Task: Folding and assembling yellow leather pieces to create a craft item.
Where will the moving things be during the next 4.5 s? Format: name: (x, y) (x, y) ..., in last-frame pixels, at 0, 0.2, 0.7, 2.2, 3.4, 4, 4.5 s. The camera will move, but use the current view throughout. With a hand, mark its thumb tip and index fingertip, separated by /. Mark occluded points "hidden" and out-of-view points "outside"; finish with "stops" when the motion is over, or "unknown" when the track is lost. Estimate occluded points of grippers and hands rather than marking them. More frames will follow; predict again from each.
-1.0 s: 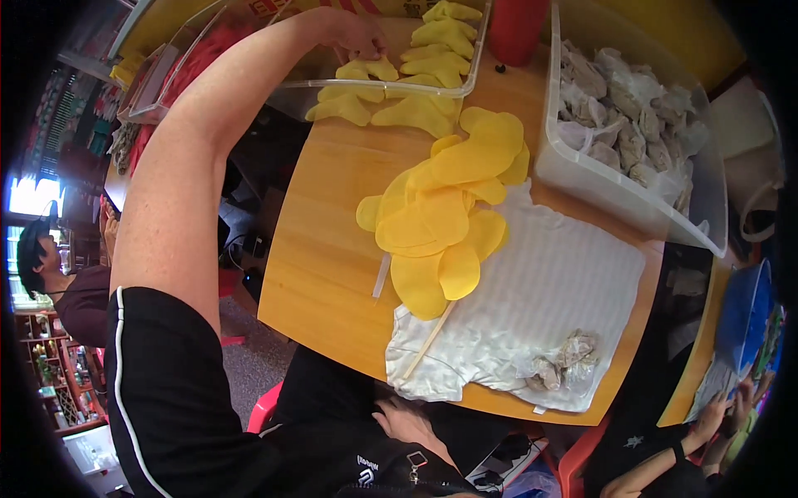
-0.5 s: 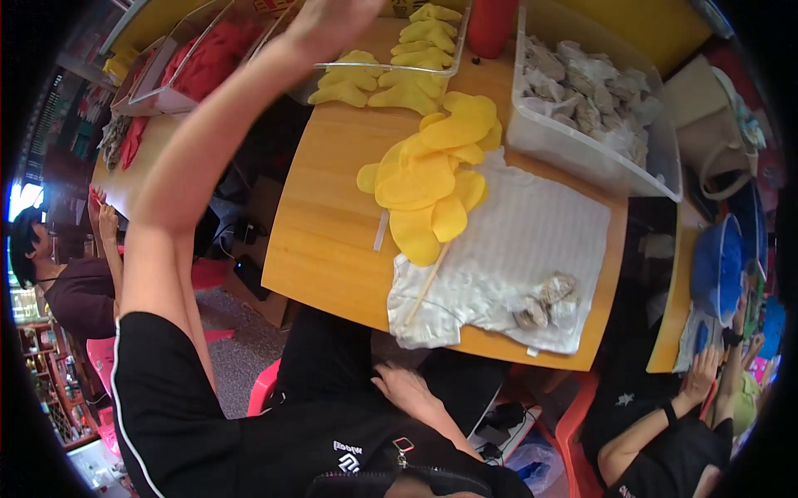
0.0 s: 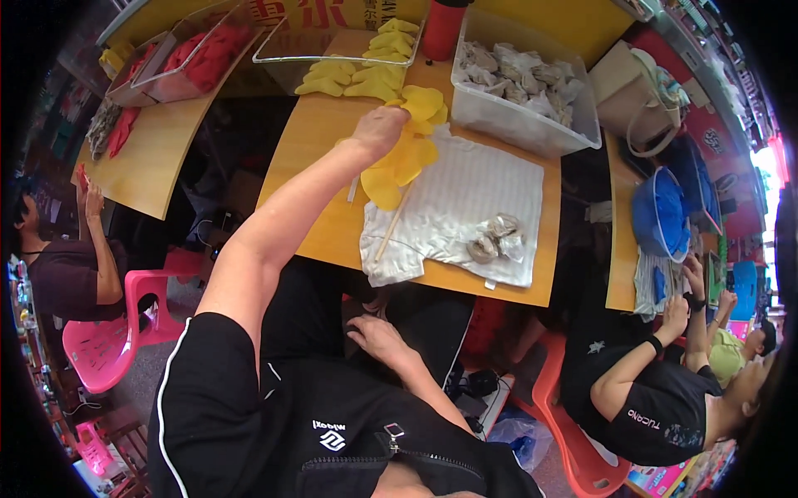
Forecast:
flat yellow leather piece: (416, 110) (416, 110) (405, 124) (349, 283) (339, 279) (331, 285) (340, 297)
left hand: (403, 126)/(406, 118) (404, 122)/(407, 115) (381, 143)/(378, 136) (348, 268)/(355, 274) (332, 274)/(341, 270) (335, 277)/(338, 278) (336, 280)/(343, 278)
right hand: (352, 334)/(353, 325) (352, 330)/(352, 321) (365, 314)/(363, 303) (375, 275)/(373, 271) (357, 279)/(356, 277) (348, 287)/(353, 283) (366, 284)/(366, 273)

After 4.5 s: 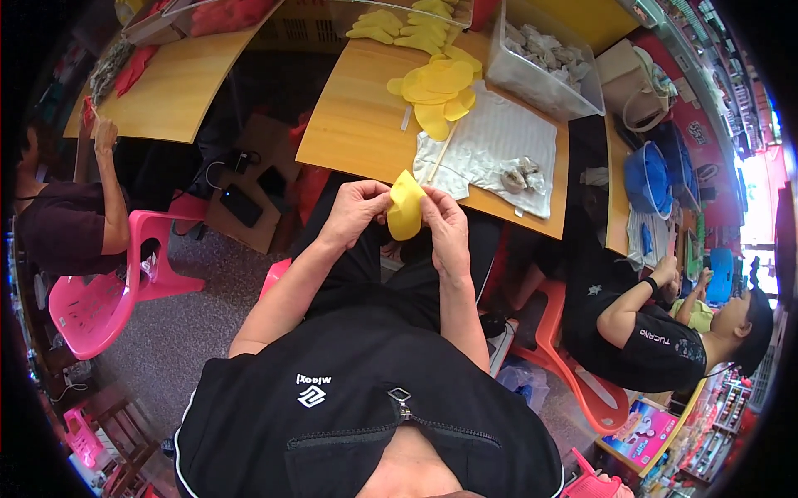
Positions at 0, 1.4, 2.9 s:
flat yellow leather piece: (404, 205) (394, 192) (391, 203)
right hand: (424, 197)/(421, 191) (395, 206)/(404, 195) (399, 205)/(397, 206)

